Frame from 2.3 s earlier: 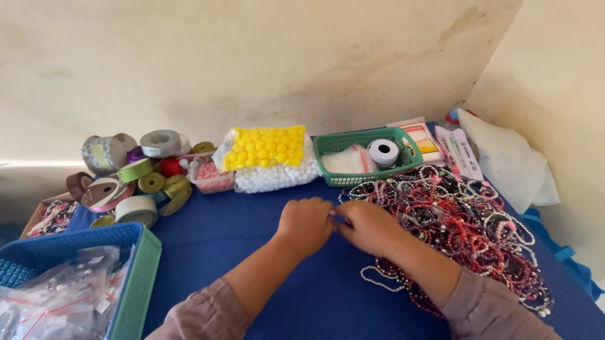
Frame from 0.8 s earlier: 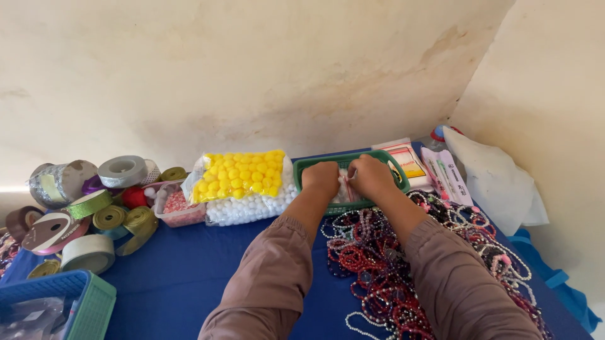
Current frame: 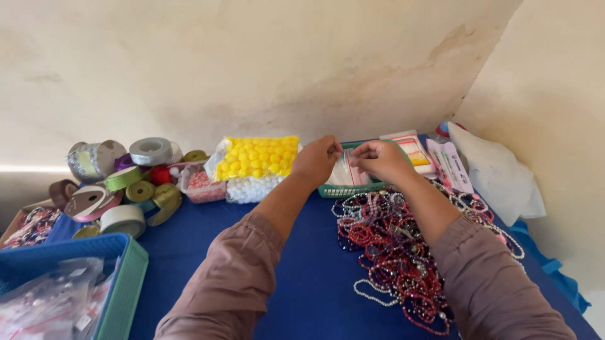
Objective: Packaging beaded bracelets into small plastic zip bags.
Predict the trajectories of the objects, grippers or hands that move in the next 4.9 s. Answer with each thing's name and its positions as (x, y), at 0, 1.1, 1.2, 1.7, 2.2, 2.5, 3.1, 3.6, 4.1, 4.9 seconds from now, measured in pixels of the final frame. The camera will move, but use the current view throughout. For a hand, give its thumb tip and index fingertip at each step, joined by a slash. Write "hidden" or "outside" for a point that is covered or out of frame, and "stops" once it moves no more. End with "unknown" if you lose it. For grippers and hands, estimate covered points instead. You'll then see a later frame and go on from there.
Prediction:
small clear zip bag with red seal: (344, 166) (287, 265) (289, 263) (283, 256) (277, 256) (277, 255) (280, 258) (276, 254) (287, 257) (309, 270)
left hand: (339, 154)/(337, 151) (280, 257)/(279, 243) (283, 258)/(280, 248) (287, 248)/(281, 248) (282, 246)/(280, 250) (281, 250)/(279, 247) (284, 250)/(279, 252) (280, 248)/(276, 250) (279, 244)/(281, 230) (285, 248)/(287, 237)
right hand: (353, 163)/(355, 157) (298, 248)/(294, 241) (299, 248)/(295, 239) (295, 250)/(293, 237) (292, 256)/(292, 240) (294, 253)/(294, 239) (294, 253)/(297, 242) (296, 249)/(288, 246) (300, 243)/(294, 238) (295, 248)/(294, 243)

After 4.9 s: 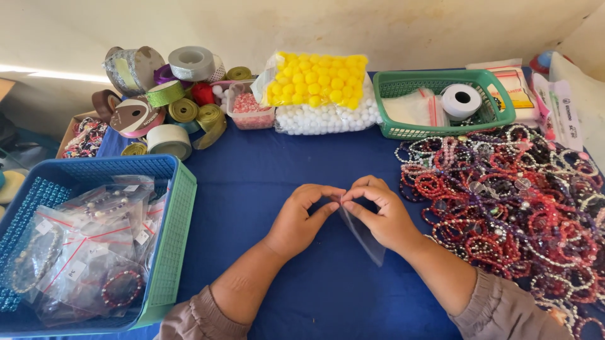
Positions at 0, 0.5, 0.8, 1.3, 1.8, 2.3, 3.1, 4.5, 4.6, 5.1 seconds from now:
small clear zip bag with red seal: (362, 233) (354, 241) (351, 239) (329, 235) (332, 236) (338, 243) (335, 240) (335, 196) (336, 192) (330, 186)
left hand: (337, 206)/(340, 194) (333, 207)/(334, 210) (334, 209)/(332, 197) (332, 200)/(339, 204) (330, 206)/(341, 195) (333, 207)/(328, 204) (344, 222)/(331, 211) (331, 210)/(324, 194) (334, 204)/(320, 178) (311, 185)/(308, 172)
right hand: (346, 206)/(345, 201) (353, 213)/(355, 215) (350, 214)/(352, 211) (351, 209)/(345, 206) (362, 211)/(342, 210) (350, 210)/(342, 212) (350, 211)/(356, 215) (360, 196)/(357, 194) (365, 191)/(362, 189) (361, 192)/(360, 189)

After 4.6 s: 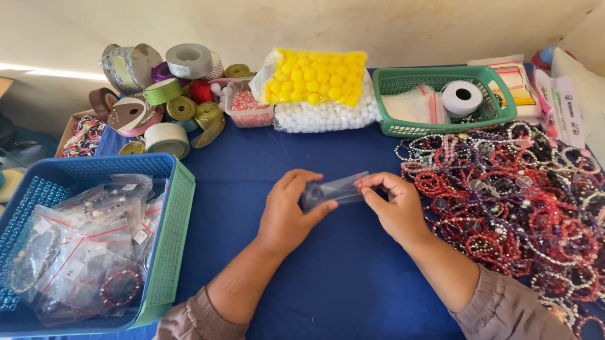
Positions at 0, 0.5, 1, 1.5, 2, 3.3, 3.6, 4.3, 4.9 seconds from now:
small clear zip bag with red seal: (336, 191) (330, 185) (324, 184) (316, 178) (302, 183) stops
red, silver and black beaded bracelet strand: hidden hidden hidden hidden hidden (491, 143) (494, 142) (495, 130) (481, 124)
left hand: (333, 203)/(319, 177) (311, 184)/(307, 171) (320, 190)/(303, 163) (320, 199)/(331, 182) (352, 218)/(362, 205) (486, 147)/(485, 144) (486, 155)/(487, 142) (496, 122)/(488, 128) (472, 104)/(475, 111)
right hand: (364, 190)/(362, 188) (360, 190)/(360, 188) (354, 195)/(353, 190) (347, 203)/(347, 195) (366, 192)/(367, 182) (501, 157)/(503, 149) (501, 150)/(503, 147) (509, 137)/(505, 129) (494, 165)/(489, 158)

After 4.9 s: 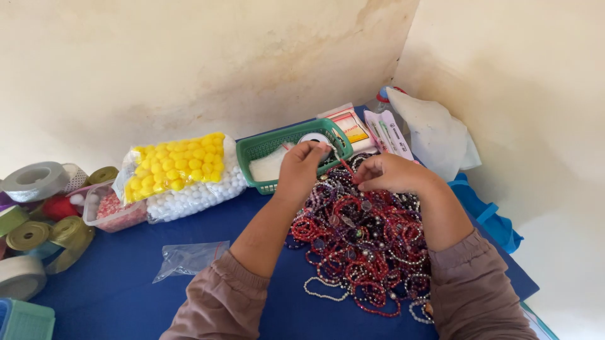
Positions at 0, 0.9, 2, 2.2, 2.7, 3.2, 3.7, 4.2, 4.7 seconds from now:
red, silver and black beaded bracelet strand: (338, 159) (331, 177) (312, 185) (302, 189) (266, 222) (252, 260) (248, 267) (247, 269) (244, 271)
left hand: (322, 146)/(328, 150) (336, 179)/(341, 182) (294, 177)/(306, 183) (279, 171)/(293, 176) (240, 196)/(256, 203) (220, 265)/(237, 252) (226, 282)/(239, 258) (212, 281)/(221, 261) (208, 281)/(207, 261)
right hand: (361, 189)/(358, 184) (340, 163)/(334, 151) (338, 165)/(332, 163) (333, 170)/(327, 168) (311, 195)/(310, 188) (301, 246)/(300, 227) (285, 242)/(286, 237) (294, 232)/(277, 228) (308, 225)/(309, 220)

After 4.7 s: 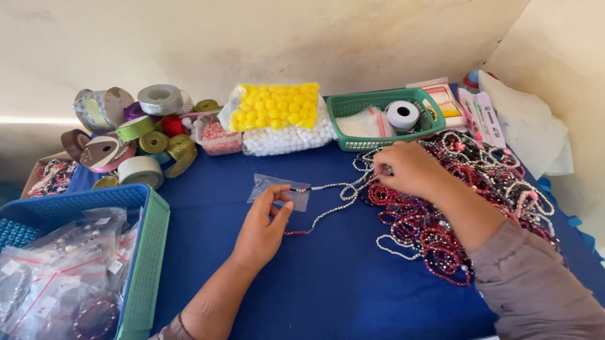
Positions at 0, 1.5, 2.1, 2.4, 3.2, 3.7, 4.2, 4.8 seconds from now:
red, silver and black beaded bracelet strand: (320, 206) (304, 209) (305, 207) (306, 212) (311, 219) (313, 223) (303, 217) (285, 204)
left hand: (292, 206)/(290, 190) (279, 204)/(277, 198) (274, 193)/(279, 182) (288, 201)/(291, 177) (303, 211)/(307, 191) (307, 213)/(305, 205) (281, 192)/(292, 196) (247, 185)/(257, 186)
right hand: (380, 178)/(383, 174) (327, 194)/(326, 180) (322, 189)/(326, 186) (318, 202)/(312, 194) (314, 208)/(315, 198) (315, 207)/(313, 200) (312, 219)/(304, 188) (316, 223)/(313, 204)

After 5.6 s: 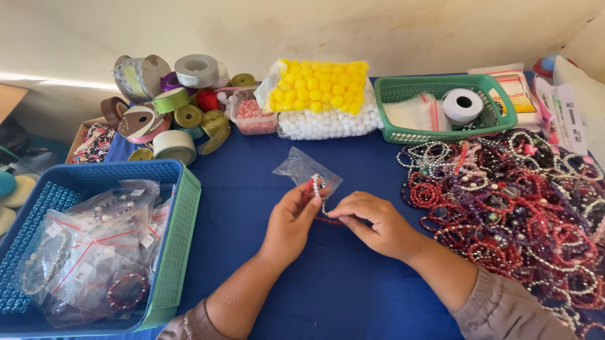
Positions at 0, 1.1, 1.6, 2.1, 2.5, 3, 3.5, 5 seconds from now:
red, silver and black beaded bracelet strand: (322, 202) (334, 215) (331, 213) (337, 221) (334, 219) (333, 224) (340, 220) (336, 214)
left hand: (316, 199)/(320, 185) (326, 210)/(334, 204) (330, 213)/(329, 206) (332, 217)/(336, 208) (328, 212)/(329, 193) (329, 220)/(331, 197) (330, 220)/(329, 205) (328, 214)/(325, 203)
right hand: (341, 219)/(332, 214) (346, 214)/(341, 193) (346, 212)/(343, 191) (342, 222)/(338, 215) (341, 222)/(342, 222) (341, 225)/(337, 206) (346, 212)/(353, 207) (341, 236)/(345, 220)

